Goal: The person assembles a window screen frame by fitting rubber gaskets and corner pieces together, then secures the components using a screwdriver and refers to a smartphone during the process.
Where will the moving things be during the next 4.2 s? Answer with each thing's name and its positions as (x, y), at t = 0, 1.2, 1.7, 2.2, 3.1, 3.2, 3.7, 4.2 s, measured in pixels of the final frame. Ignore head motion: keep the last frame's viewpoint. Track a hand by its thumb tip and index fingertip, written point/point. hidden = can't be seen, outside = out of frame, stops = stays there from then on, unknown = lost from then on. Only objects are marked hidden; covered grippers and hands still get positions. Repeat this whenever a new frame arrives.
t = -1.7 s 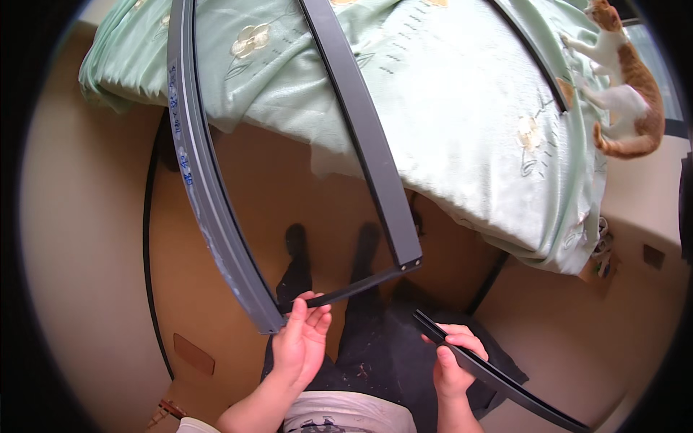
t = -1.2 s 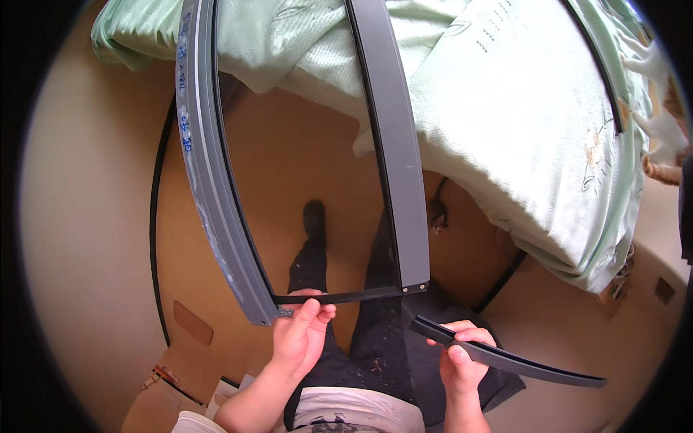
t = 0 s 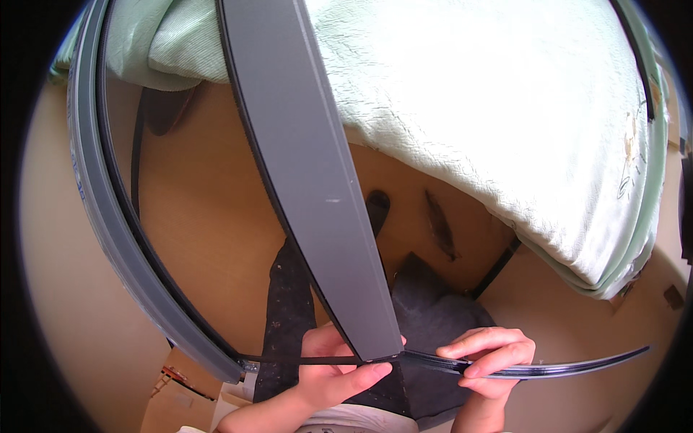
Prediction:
gray-framed retractable mesh screen: (189, 87) (183, 98) outside outside hidden hidden outside outside
short gray guide rail: (536, 371) (554, 354) (646, 350) (638, 245) (216, 407) (184, 383) (187, 417) (192, 421)
left hand: (386, 366)/(384, 345) (384, 371)/(381, 359) (259, 342)/(247, 312) (243, 296)/(229, 269) (107, 262)/(104, 247) (100, 252)/(97, 237) (96, 217)/(96, 202) (138, 299)/(146, 280)
right hand: (457, 381)/(464, 370) (468, 386)/(471, 366) (457, 403)/(457, 390) (361, 331)/(354, 310) (107, 308)/(106, 299) (96, 296)/(95, 286) (89, 251)/(91, 240) (104, 257)/(107, 249)

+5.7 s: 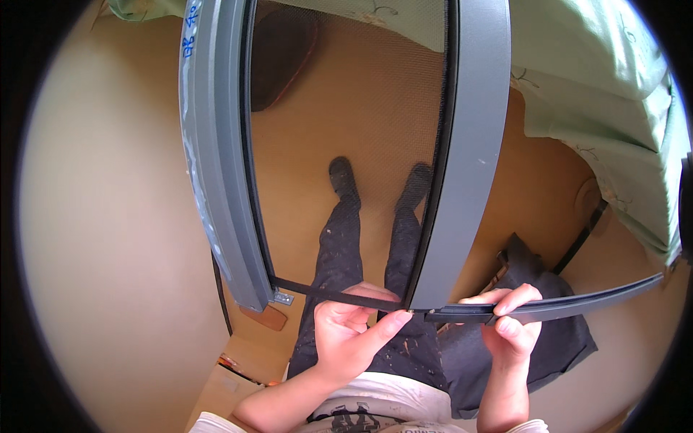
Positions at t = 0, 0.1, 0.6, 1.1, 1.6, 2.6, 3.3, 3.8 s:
gray-framed retractable mesh screen: (346, 87) (345, 90) (340, 93) (313, 90) (369, 126) (339, 111) (223, 62) (233, 12)
short gray guide rail: (558, 307) (557, 306) (557, 305) (562, 298) (535, 289) (541, 304) (554, 336) (551, 302)
left hand: (404, 323)/(397, 305) (403, 321)/(398, 305) (416, 324)/(412, 312) (411, 335)/(410, 317) (421, 324)/(412, 316) (400, 313)/(395, 305) (366, 340)/(354, 332) (385, 331)/(366, 326)
right hand: (501, 326)/(500, 312) (505, 326)/(502, 311) (503, 328)/(502, 313) (501, 330)/(502, 325) (512, 308)/(509, 299) (497, 314)/(496, 296) (461, 368)/(470, 349) (482, 346)/(499, 322)

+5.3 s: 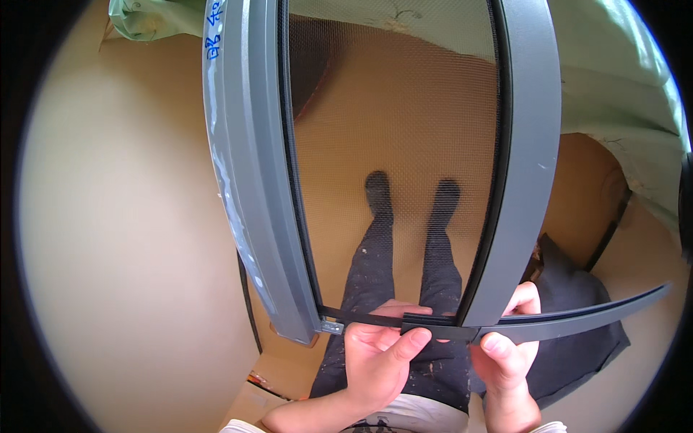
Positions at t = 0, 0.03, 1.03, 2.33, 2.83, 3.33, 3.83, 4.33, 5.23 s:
gray-framed retractable mesh screen: (395, 108) (394, 112) (406, 112) (383, 137) (376, 121) (359, 101) (353, 28) (396, 22) (344, 47)
short gray guide rail: (552, 325) (552, 323) (534, 323) (518, 325) (526, 327) (532, 328) (556, 324) (559, 322) (561, 319)
left hand: (420, 341)/(419, 312) (421, 340)/(420, 314) (340, 336)/(334, 319) (311, 320)/(315, 293) (315, 317)/(307, 289) (318, 320)/(309, 291) (439, 299)/(451, 270) (503, 286)/(508, 272) (478, 289)/(465, 284)
right hand: (485, 338)/(503, 308) (487, 338)/(504, 309) (513, 332)/(522, 293) (487, 341)/(503, 304) (481, 345)/(503, 311) (466, 338)/(489, 315) (462, 343)/(482, 314) (457, 355)/(477, 322) (407, 355)/(423, 318)

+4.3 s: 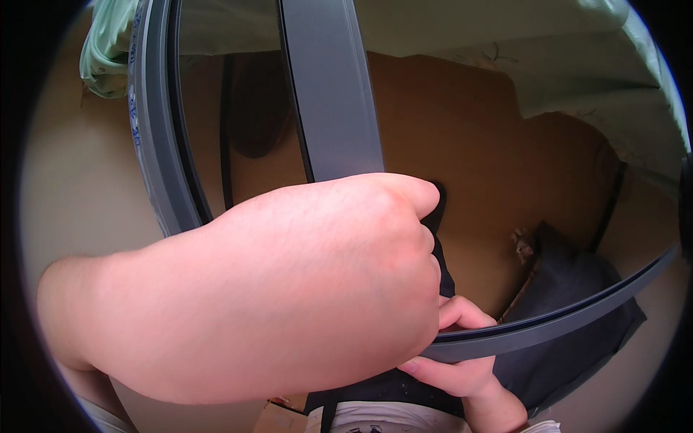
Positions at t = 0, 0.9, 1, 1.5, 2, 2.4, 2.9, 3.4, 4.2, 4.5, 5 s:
gray-framed retractable mesh screen: (238, 87) (238, 103) (261, 95) (314, 124) (312, 151) (306, 157) (306, 145) (288, 200) (227, 250) (220, 254) (187, 257)
short gray guide rail: (514, 336) (515, 334) (535, 331) (489, 362) (420, 399) (407, 402) (397, 412) (337, 404) (301, 403) (305, 397) (319, 368)
left hand: (393, 308)/(387, 295) (392, 307)/(364, 303) (439, 297)/(421, 293) (311, 370)/(310, 353) (287, 366)/(282, 357) (282, 362)/(280, 357) (277, 371)/(276, 357) (286, 366)/(283, 348) (258, 374)/(252, 319) (253, 372)/(251, 332) (267, 351)/(260, 311)
right hand: (397, 367)/(415, 335) (349, 365)/(363, 330) (362, 355)/(372, 325) (345, 371)/(346, 350) (309, 370)/(326, 367) (305, 371)/(319, 365) (281, 375)/(300, 368) (284, 372)/(304, 365) (270, 374)/(291, 371) (275, 372)/(295, 370) (306, 343)/(330, 341)

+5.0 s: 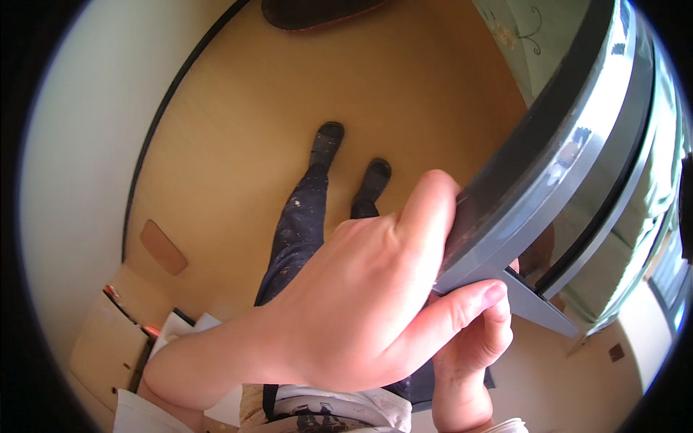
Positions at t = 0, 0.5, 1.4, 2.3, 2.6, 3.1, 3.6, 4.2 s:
gray-framed retractable mesh screen: (604, 146) (582, 141) (599, 118) (584, 150) (593, 168) (597, 154) (596, 160) (596, 169)
short gray guide rail: (539, 310) (537, 292) hidden hidden (545, 297) stops
left hand: (482, 295)/(458, 228) (488, 267)/(483, 231) (469, 267)/(476, 237) (475, 273)/(482, 252) (469, 274)/(472, 262) (492, 260)/(521, 183) (490, 259)/(517, 188) (480, 247)/(521, 208)
right hand: (494, 287)/(487, 289) (509, 275)/(478, 241) (548, 300)/(535, 236) (542, 276)/(514, 234) (544, 287)/(522, 231) (531, 275)/(502, 262) (532, 281)/(505, 268) (535, 274)/(504, 263)

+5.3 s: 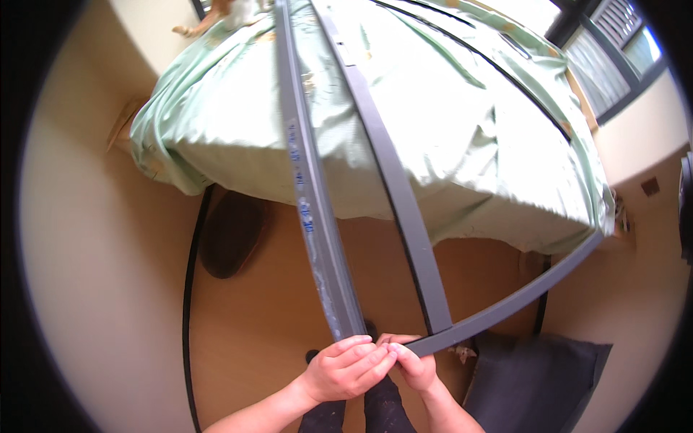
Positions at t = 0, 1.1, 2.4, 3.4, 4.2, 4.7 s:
gray-framed retractable mesh screen: (344, 146) (363, 124) (405, 150) (426, 149) (451, 256) (454, 309)
short gray guide rail: (509, 304) (518, 293) (527, 263) (507, 258) (512, 247) (536, 241)
left hand: (382, 364)/(391, 356) (393, 367)/(394, 353) (426, 339)/(430, 326) (429, 334)/(437, 321) (464, 296)/(464, 295) (460, 309)/(468, 301)
right hand: (393, 347)/(381, 359) (406, 344)/(400, 362) (493, 296)/(485, 298) (427, 348)/(418, 338) (416, 331)/(427, 321) (420, 313)/(429, 309)

